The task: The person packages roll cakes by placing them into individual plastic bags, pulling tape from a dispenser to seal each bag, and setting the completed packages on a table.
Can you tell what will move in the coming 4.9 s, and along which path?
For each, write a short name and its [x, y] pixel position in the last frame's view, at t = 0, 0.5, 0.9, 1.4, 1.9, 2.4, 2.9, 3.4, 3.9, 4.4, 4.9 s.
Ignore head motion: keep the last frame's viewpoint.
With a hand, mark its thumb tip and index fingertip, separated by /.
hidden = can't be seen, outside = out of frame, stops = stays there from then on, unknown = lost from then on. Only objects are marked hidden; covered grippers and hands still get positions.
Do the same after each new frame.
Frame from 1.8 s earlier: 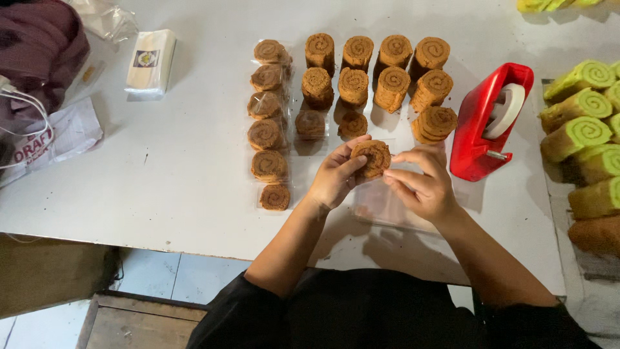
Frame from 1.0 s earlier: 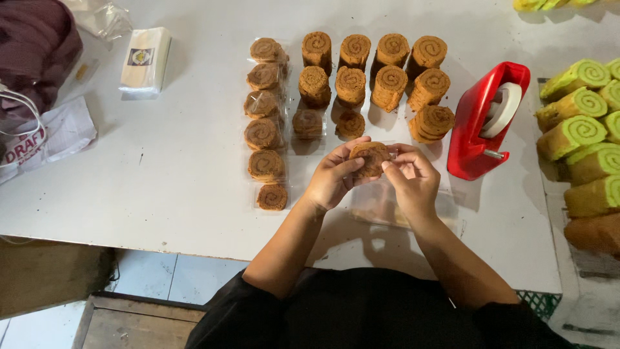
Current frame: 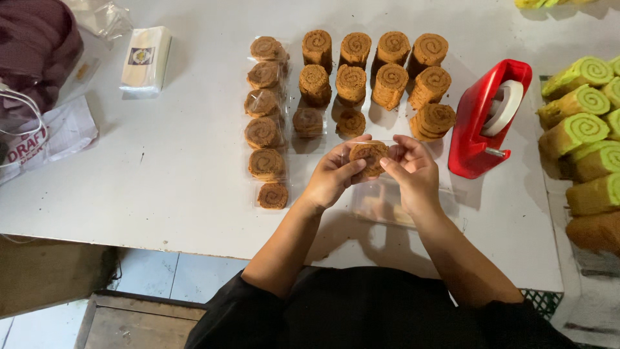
brown roll cake slice in clear wrapper: [368, 158] [369, 159] [365, 155] [364, 160] [363, 161] [371, 159] [382, 165] [384, 167] [385, 168] [381, 166] [376, 166]
left hand: [363, 161]/[368, 139] [369, 169]/[368, 148] [362, 156]/[348, 130] [367, 157]/[361, 140] [368, 157]/[363, 144] [375, 159]/[371, 154] [387, 164]/[382, 158] [388, 166]/[383, 160] [391, 164]/[386, 159] [386, 163]/[383, 159] [382, 164]/[377, 159]
right hand: [382, 161]/[397, 141] [378, 157]/[386, 145] [374, 168]/[384, 157] [376, 166]/[380, 158] [373, 167]/[374, 161] [378, 164]/[381, 159] [511, 154]/[515, 155] [494, 154]/[497, 158] [492, 167]/[488, 173] [491, 167]/[493, 172] [425, 180]/[420, 163]

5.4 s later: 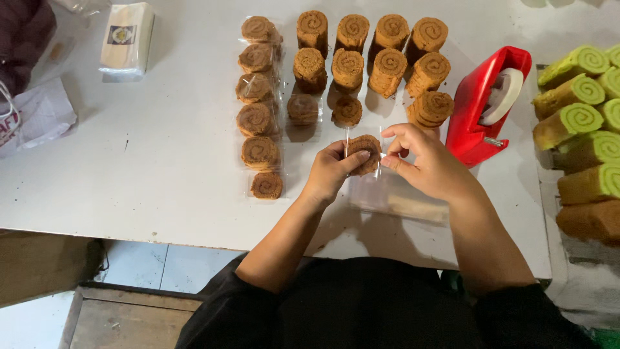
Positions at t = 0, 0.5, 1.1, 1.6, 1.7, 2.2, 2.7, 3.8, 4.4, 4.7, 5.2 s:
brown roll cake slice in clear wrapper: [363, 155] [354, 155] [352, 157] [345, 157] [341, 158] [337, 149] [316, 107] [303, 104] stops
clear plastic wrapper: hidden hidden hidden hidden hidden hidden hidden [380, 171] [401, 151] [370, 143] [333, 143]
left hand: [369, 153]/[365, 148] [361, 152]/[356, 148] [358, 156]/[353, 149] [347, 154]/[346, 148] [344, 153]/[343, 149] [341, 146]/[338, 142] [315, 124]/[305, 121] [375, 177]/[366, 159] [395, 157]/[391, 150] [368, 143]/[377, 134] [321, 143]/[323, 123]
right hand: [385, 161]/[382, 137] [366, 156]/[375, 135] [372, 160]/[374, 141] [358, 159]/[359, 146] [355, 151]/[353, 146] [361, 143]/[354, 143] [332, 103]/[339, 92] [391, 180]/[393, 166] [406, 153]/[404, 147] [403, 137]/[409, 123] [338, 129]/[356, 94]

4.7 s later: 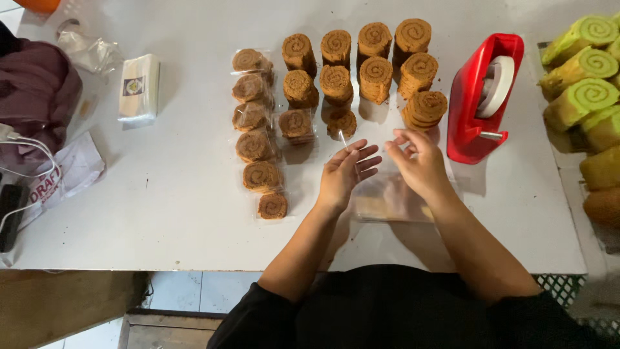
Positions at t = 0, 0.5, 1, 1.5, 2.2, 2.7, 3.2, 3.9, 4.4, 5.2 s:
brown roll cake slice: [341, 123] [340, 123] [364, 121] [362, 161] [369, 157] [365, 157] [361, 161] [360, 165] [359, 162] [363, 168]
clear plastic wrapper: [361, 152] [325, 158] [329, 160] [352, 161] [369, 161] [366, 161] [359, 165] [357, 168] [356, 165] [359, 169]
left hand: [358, 152]/[367, 142] [313, 159]/[313, 140] [311, 156]/[321, 138] [334, 146]/[349, 129] [345, 144]/[360, 126] [347, 149]/[357, 125] [352, 158]/[352, 124] [350, 160]/[353, 128] [329, 143]/[351, 131] [338, 143]/[360, 135]
right hand: [391, 142]/[395, 127] [331, 142]/[345, 105] [357, 138]/[371, 101] [365, 180]/[355, 138] [387, 159]/[388, 148] [392, 155]/[396, 146] [372, 181]/[373, 179] [381, 170]/[378, 166] [340, 178]/[360, 142] [365, 186]/[347, 149]

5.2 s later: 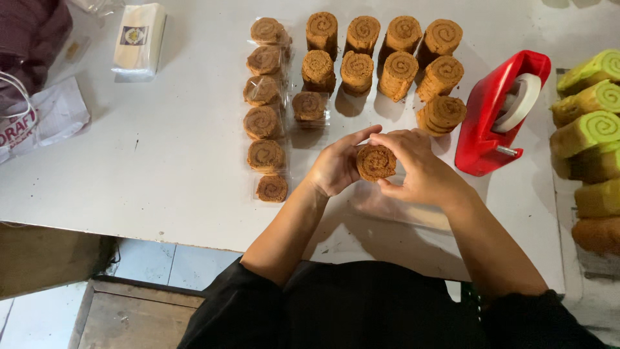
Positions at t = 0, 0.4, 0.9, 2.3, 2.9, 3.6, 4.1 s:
clear plastic wrapper: [371, 163] [371, 158] [376, 145] [381, 160] [376, 167] [377, 166] [377, 160]
left hand: [355, 133]/[378, 128] [364, 147]/[375, 122] [368, 149]/[381, 118] [378, 163]/[388, 128] [378, 165]/[387, 137] [362, 159]/[386, 134] [375, 169]/[384, 126]
right hand: [380, 180]/[372, 139] [399, 197]/[385, 188] [390, 161]/[397, 163] [395, 143]/[392, 140] [391, 180]/[385, 177] [384, 187]/[386, 175] [385, 182]/[388, 171]

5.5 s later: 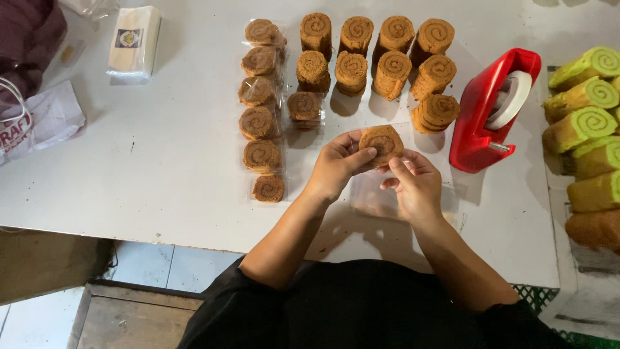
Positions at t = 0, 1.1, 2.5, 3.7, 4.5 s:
brown roll cake slice: [382, 145] [391, 142] [389, 143] [412, 151] [390, 143]
clear plastic wrapper: [382, 145] [391, 142] [389, 143] [412, 151] [390, 143]
left hand: [378, 149]/[376, 133] [376, 144]/[369, 150] [384, 149]/[372, 130] [405, 156]/[397, 144] [382, 148]/[376, 137]
right hand: [392, 159]/[394, 154] [402, 151]/[403, 147] [398, 153]/[402, 149] [501, 146]/[505, 152] [412, 173]/[414, 168]

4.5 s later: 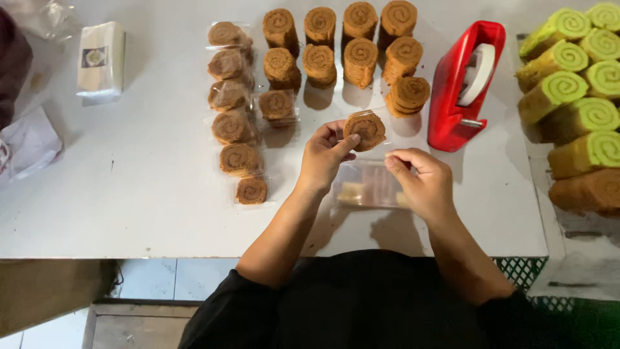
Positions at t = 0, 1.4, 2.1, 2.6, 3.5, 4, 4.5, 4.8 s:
brown roll cake slice: [364, 131] [337, 130] [336, 134] [291, 92] [271, 97] stops
clear plastic wrapper: [364, 131] [341, 129] [339, 134] [289, 93] [274, 97] stops
clear plastic wrapper: hidden hidden hidden hidden hidden [364, 169] [362, 139] [349, 129]
left hand: [356, 137]/[350, 126] [334, 139]/[325, 128] [328, 138]/[323, 131] [291, 139]/[298, 133] [295, 141]/[285, 127] [316, 138]/[313, 125] [356, 136]/[353, 133] [355, 138]/[353, 135]
right hand: [387, 158]/[388, 153] [343, 147]/[367, 143] [372, 124]/[363, 121] [300, 86]/[314, 79] [278, 89]/[292, 81] [377, 172]/[369, 153] [366, 126]/[365, 120] [350, 113]/[352, 109]

